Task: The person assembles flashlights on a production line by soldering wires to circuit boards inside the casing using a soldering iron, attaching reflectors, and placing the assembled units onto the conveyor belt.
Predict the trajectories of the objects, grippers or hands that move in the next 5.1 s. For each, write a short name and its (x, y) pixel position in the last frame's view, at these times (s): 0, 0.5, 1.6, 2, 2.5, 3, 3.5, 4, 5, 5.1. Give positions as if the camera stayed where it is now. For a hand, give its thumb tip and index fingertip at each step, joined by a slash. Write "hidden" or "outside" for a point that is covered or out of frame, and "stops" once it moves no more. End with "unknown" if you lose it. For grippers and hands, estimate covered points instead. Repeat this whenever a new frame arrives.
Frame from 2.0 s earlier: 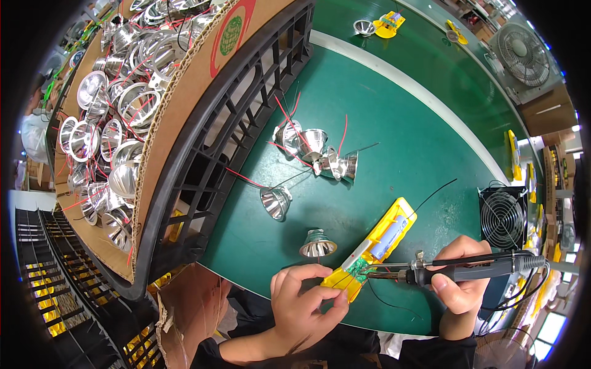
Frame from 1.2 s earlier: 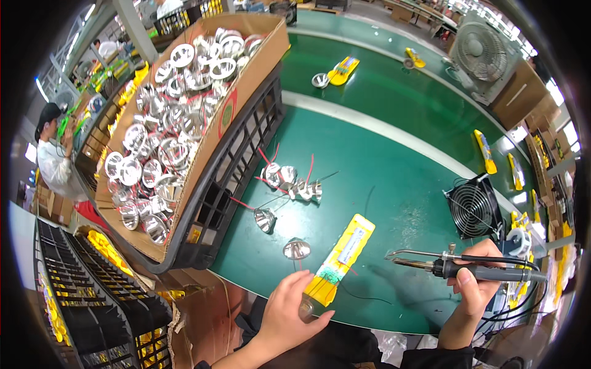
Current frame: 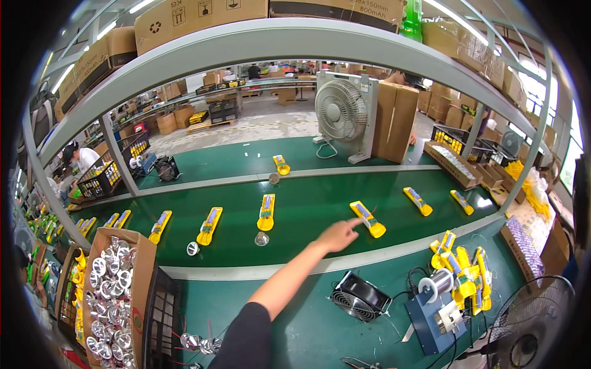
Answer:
soldering iron: (362, 364) hidden outside (360, 360) (312, 356) (307, 357) (307, 358) (324, 367) outside outside
yellow flashlight casing: (368, 219) (330, 238) outside stops
left hand: (351, 233)/(354, 221) (318, 249)/(315, 250) (226, 359)/(221, 358) outside outside outside outside outside outside outside

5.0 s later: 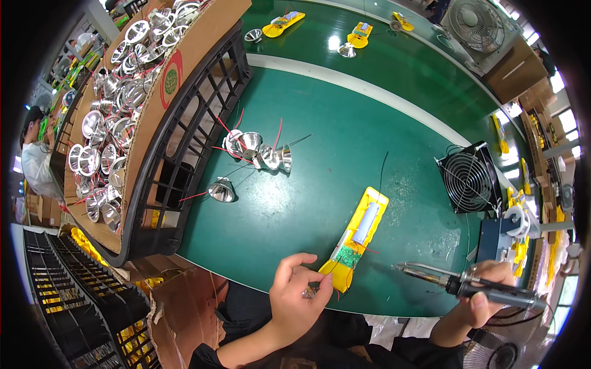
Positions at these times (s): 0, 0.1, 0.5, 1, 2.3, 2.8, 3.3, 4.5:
soldering iron: (473, 287) (461, 302) (441, 302) (438, 296) (416, 291) stops
left hand: (327, 278)/(322, 278) (323, 280)/(319, 279) (322, 288)/(331, 280) (324, 291)/(323, 287) (339, 280)/(333, 281) stops
right hand: (472, 295)/(480, 279) (461, 308)/(468, 293) (437, 302)/(439, 294) (435, 296)/(438, 290) (416, 297)/(418, 284) stops

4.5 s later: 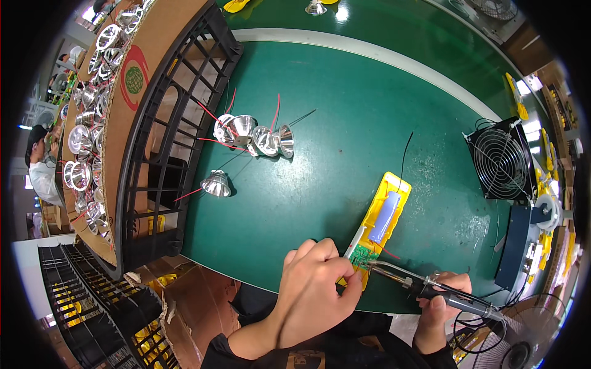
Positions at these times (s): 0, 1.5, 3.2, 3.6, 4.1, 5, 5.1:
soldering iron: (440, 294) (439, 294) (437, 294) (438, 295) (438, 294) (449, 306) (451, 309)
left hand: (354, 277)/(347, 279) (352, 276)/(345, 278) (353, 277)/(347, 278) (352, 278)/(346, 277) (352, 277)/(346, 277) (342, 272)/(343, 269) (340, 270)/(341, 268)
right hand: (437, 298)/(440, 283) (438, 299)/(440, 283) (432, 304)/(437, 286) (436, 303)/(437, 288) (438, 304)/(441, 286) (450, 312)/(452, 297) (453, 313)/(452, 299)

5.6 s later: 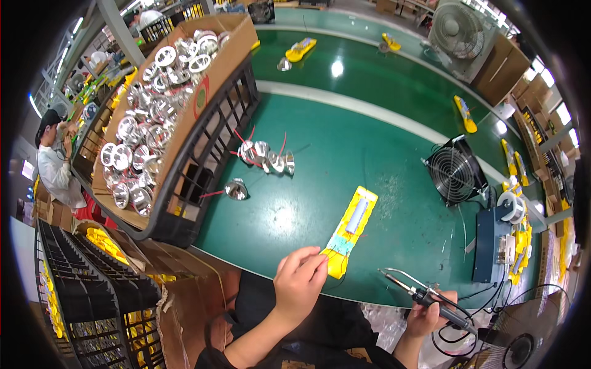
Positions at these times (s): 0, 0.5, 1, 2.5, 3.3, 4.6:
soldering iron: (434, 304) (449, 313) (473, 309) (420, 230) (409, 239) (421, 232)
yellow flashlight casing: (350, 231) (347, 230) (314, 251) (326, 245) (325, 242) (324, 249)
silver reflector with wires: (317, 247) (330, 220) (343, 194) (355, 215) stops
left hand: (321, 261)/(321, 255) (346, 266)/(326, 240) (309, 230)/(335, 237) (330, 267)/(326, 261) (332, 260)/(330, 254) (327, 265)/(325, 260)
right hand: (437, 305)/(436, 294) (454, 314)/(455, 304) (480, 316)/(477, 302) (420, 230)/(422, 222) (406, 241)/(407, 235) (423, 229)/(423, 224)

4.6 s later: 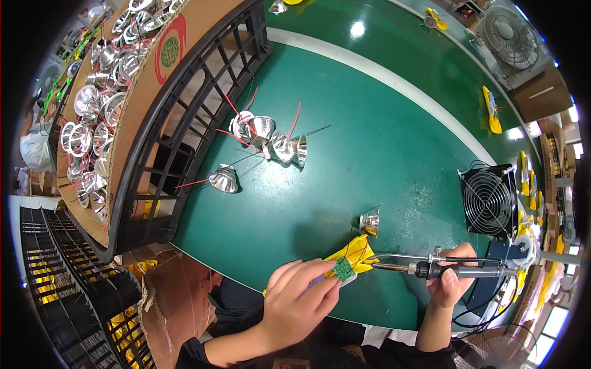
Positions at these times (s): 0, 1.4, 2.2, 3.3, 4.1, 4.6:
soldering iron: (443, 270) (439, 276) (424, 281) (428, 283) (446, 273) (483, 255)
yellow flashlight casing: (331, 268) (313, 266) (317, 267) (318, 268) (322, 266) (395, 40)
silver reflector with wires: (369, 222) (369, 222) (369, 222) (369, 222) (369, 222) (424, 52)
left hand: (330, 282)/(329, 280) (320, 288)/(325, 284) (318, 288)/(320, 281) (319, 286)/(318, 282) (305, 288)/(310, 271) (393, 58)/(369, 44)
right hand: (447, 272)/(446, 259) (438, 274)/(438, 265) (417, 282)/(418, 272) (426, 284)/(427, 272) (445, 270)/(443, 263) (488, 251)/(482, 246)

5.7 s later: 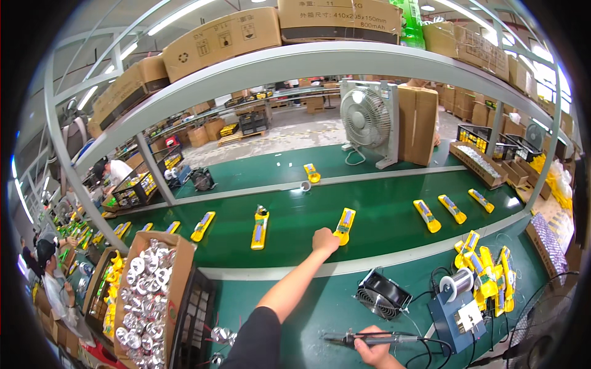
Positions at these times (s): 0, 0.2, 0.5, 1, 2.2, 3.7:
soldering iron: (369, 339) (378, 333) (381, 347) (377, 338) (374, 340) outside
yellow flashlight casing: (344, 226) (317, 258) (292, 359) (290, 368) stops
silver reflector with wires: (217, 359) (217, 359) (217, 359) (217, 359) (223, 351) outside
left hand: (334, 237)/(330, 239) (301, 270)/(297, 272) outside outside (209, 350)/(216, 353) outside
right hand: (354, 340)/(358, 337) (366, 334)/(368, 329) (375, 346)/(375, 341) (375, 335)/(376, 331) (373, 337)/(371, 332) outside/(362, 364)

